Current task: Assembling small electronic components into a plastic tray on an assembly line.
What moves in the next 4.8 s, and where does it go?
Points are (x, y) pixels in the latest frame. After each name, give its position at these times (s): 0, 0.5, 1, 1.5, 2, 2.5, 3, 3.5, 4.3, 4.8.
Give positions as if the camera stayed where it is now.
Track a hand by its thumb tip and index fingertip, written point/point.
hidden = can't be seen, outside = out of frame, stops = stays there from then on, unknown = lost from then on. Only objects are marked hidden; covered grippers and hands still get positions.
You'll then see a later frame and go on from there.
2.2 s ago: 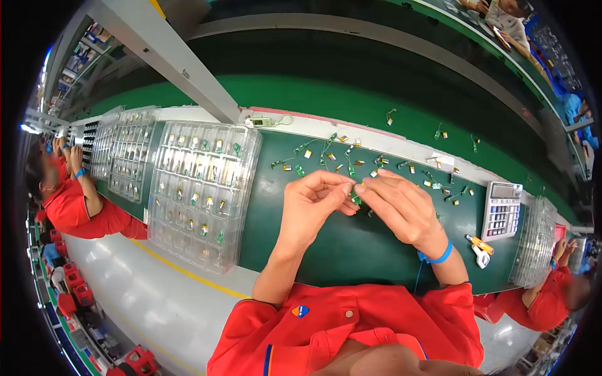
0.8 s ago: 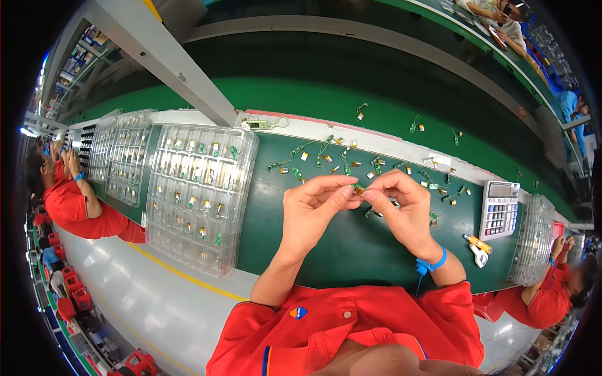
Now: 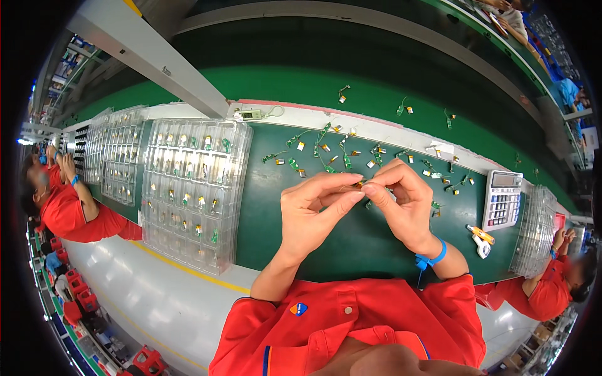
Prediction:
small green circuit board with battery: (360, 185) (354, 190) (355, 194) (355, 194) (349, 206) (353, 209) (355, 200) (358, 193) (365, 199) (322, 217)
left hand: (354, 194)/(355, 177) (346, 196)/(342, 185) (348, 195)/(343, 188) (345, 198)/(344, 191) (351, 207)/(354, 206) (357, 214)/(359, 212) (350, 206)/(352, 197) (355, 199)/(357, 192) (364, 208)/(362, 198) (321, 226)/(315, 211)
right hand: (368, 188)/(372, 184) (359, 201)/(369, 184) (360, 201)/(370, 185) (361, 200)/(367, 186) (363, 214)/(364, 199) (367, 217)/(369, 203) (365, 213)/(367, 194) (369, 203)/(377, 191) (371, 203)/(381, 194) (340, 208)/(328, 205)

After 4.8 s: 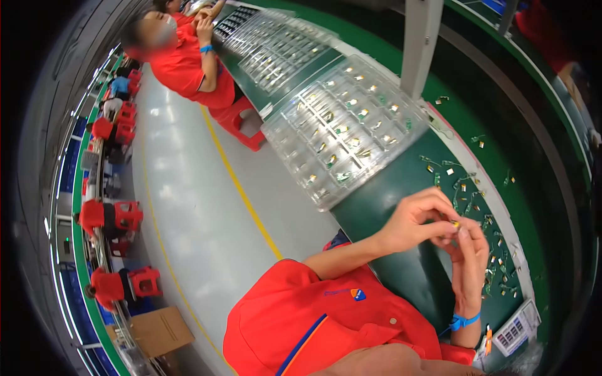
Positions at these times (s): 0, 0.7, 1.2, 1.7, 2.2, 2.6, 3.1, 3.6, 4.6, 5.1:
small green circuit board with battery: (456, 225) (327, 193) stops
small green circuit board with battery: (509, 179) (509, 179) (509, 179) (509, 179) (491, 150) (523, 211) (507, 226) (503, 230) (513, 237) (515, 241)
left hand: (444, 232)/(451, 218) (426, 113)/(424, 108) (438, 94)/(442, 95) (444, 142)/(447, 142) (458, 139)/(460, 134) (519, 202)/(517, 204) (506, 222)/(510, 222) (506, 222)/(508, 223) (514, 239)/(518, 233) (517, 235)/(522, 229)
right hand: (462, 230)/(453, 223) (486, 149)/(486, 143) (480, 146)/(478, 139) (474, 181)/(474, 179) (490, 159)/(491, 157) (524, 220)/(529, 216) (509, 246)/(518, 241) (505, 250)/(513, 242) (512, 249)/(520, 248) (510, 248)/(526, 249)

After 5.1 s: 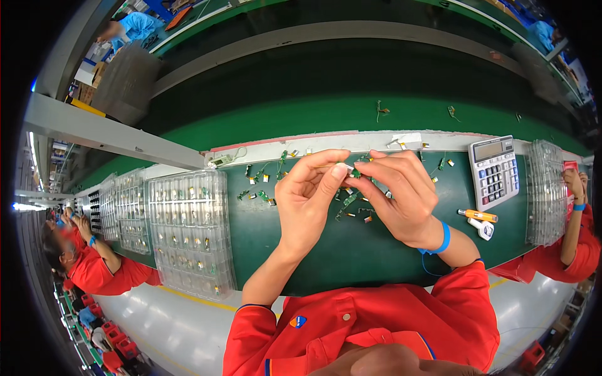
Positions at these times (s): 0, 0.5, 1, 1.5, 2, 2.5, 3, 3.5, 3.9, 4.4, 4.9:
small green circuit board with battery: (351, 171) (354, 175) (353, 177) (354, 163) (353, 174) (352, 171) (348, 175) (345, 184) (330, 201) (305, 227) (206, 257)
left hand: (340, 170)/(342, 156) (342, 174)/(340, 163) (342, 176)/(345, 173) (345, 171)/(345, 167) (336, 186)/(328, 188) (330, 189)/(329, 188) (327, 190)/(328, 189) (326, 193)/(330, 191) (303, 200)/(305, 185) (312, 225)/(309, 207) (207, 250)/(209, 240)
right hand: (357, 180)/(365, 165) (358, 183)/(367, 169) (357, 185)/(366, 171) (359, 180)/(367, 167) (354, 190)/(358, 180) (349, 187)/(352, 179) (350, 195)/(354, 185) (348, 199)/(346, 193) (362, 192)/(365, 183) (322, 220)/(310, 221) (295, 125)/(299, 115)

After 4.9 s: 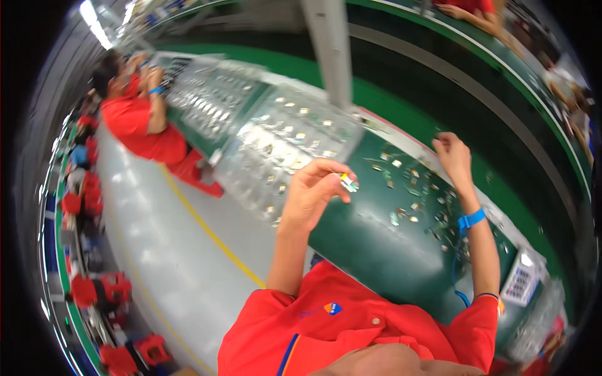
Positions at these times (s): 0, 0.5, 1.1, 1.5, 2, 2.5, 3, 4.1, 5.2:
small green circuit board with battery: (348, 182) (328, 187) (263, 212) (374, 213) (424, 229) (325, 197) hidden hidden (287, 205)
small green circuit board with battery: (438, 133) (424, 121) (433, 152) (439, 183) (445, 238) (429, 228) (416, 220) hidden hidden
left hand: (337, 178)/(345, 172) (321, 183)/(332, 177) (272, 215)/(272, 206) (377, 222)/(380, 200) (415, 237)/(415, 226) (325, 205)/(322, 199) (294, 197)/(292, 190) (417, 171)/(418, 165) (423, 211)/(427, 203)
right hand: (435, 143)/(439, 138) (430, 127)/(432, 122) (410, 127)/(409, 124) (394, 216)/(387, 213) (426, 234)/(425, 227) (436, 212)/(425, 207) (425, 198)/(401, 201) (415, 254)/(418, 248) (435, 224)/(442, 210)

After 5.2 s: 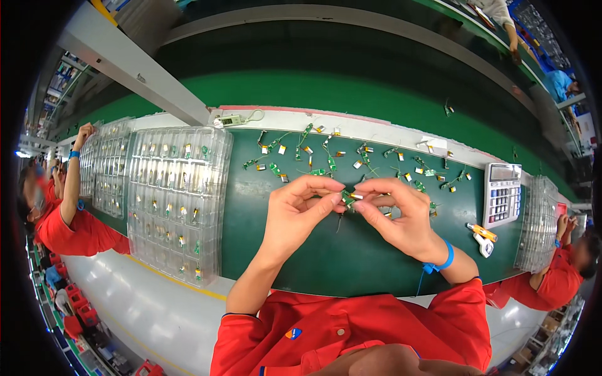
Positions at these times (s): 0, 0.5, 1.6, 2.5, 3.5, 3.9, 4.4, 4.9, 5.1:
left hand: (337, 199)/(339, 186) (334, 198)/(333, 196) (348, 203)/(352, 199) (341, 199)/(345, 198) (340, 199)/(346, 196) (340, 197)/(346, 190) (343, 199)/(349, 189) (341, 203)/(346, 192) (340, 203)/(343, 193)
right hand: (360, 207)/(361, 187) (369, 205)/(363, 195) (363, 203)/(361, 191) (370, 211)/(363, 201) (372, 217)/(369, 207) (361, 209)/(366, 203) (358, 204)/(364, 203) (352, 218)/(362, 200) (354, 216)/(362, 199)

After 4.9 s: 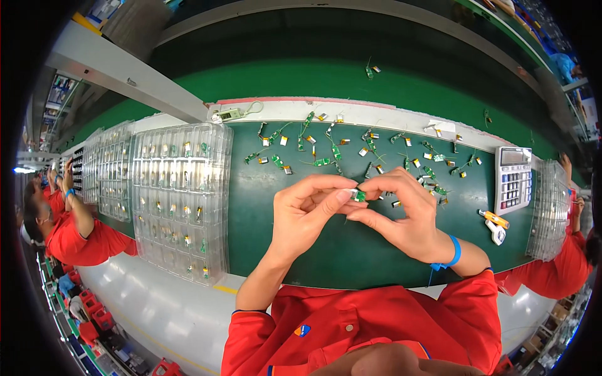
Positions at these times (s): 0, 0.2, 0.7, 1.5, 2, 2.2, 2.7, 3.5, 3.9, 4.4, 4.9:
small green circuit board with battery: (357, 196) (357, 196) (359, 204) (355, 198) (364, 191) (364, 195) (369, 185) hidden hidden hidden hidden
small green circuit board with battery: (372, 70) (372, 70) (372, 70) (372, 70) (372, 70) (372, 70) (372, 70) (372, 70) (264, 84) (141, 307) (177, 313)
left hand: (345, 195)/(349, 183) (344, 196)/(346, 185) (347, 208)/(344, 202) (343, 203)/(344, 197) (350, 203)/(351, 195) (351, 203)/(349, 196) (308, 210)/(308, 206) (182, 268)/(175, 265) (180, 259)/(175, 258) (239, 223)/(229, 203) (281, 187)/(290, 175)
right hand: (357, 210)/(367, 191) (359, 208)/(367, 190) (363, 209)/(369, 197) (365, 205)/(364, 192) (364, 198)/(367, 186) (365, 198)/(368, 189) (372, 188)/(373, 180) (320, 57)/(325, 49) (309, 57)/(309, 52) (265, 166)/(256, 160) (303, 183)/(292, 181)

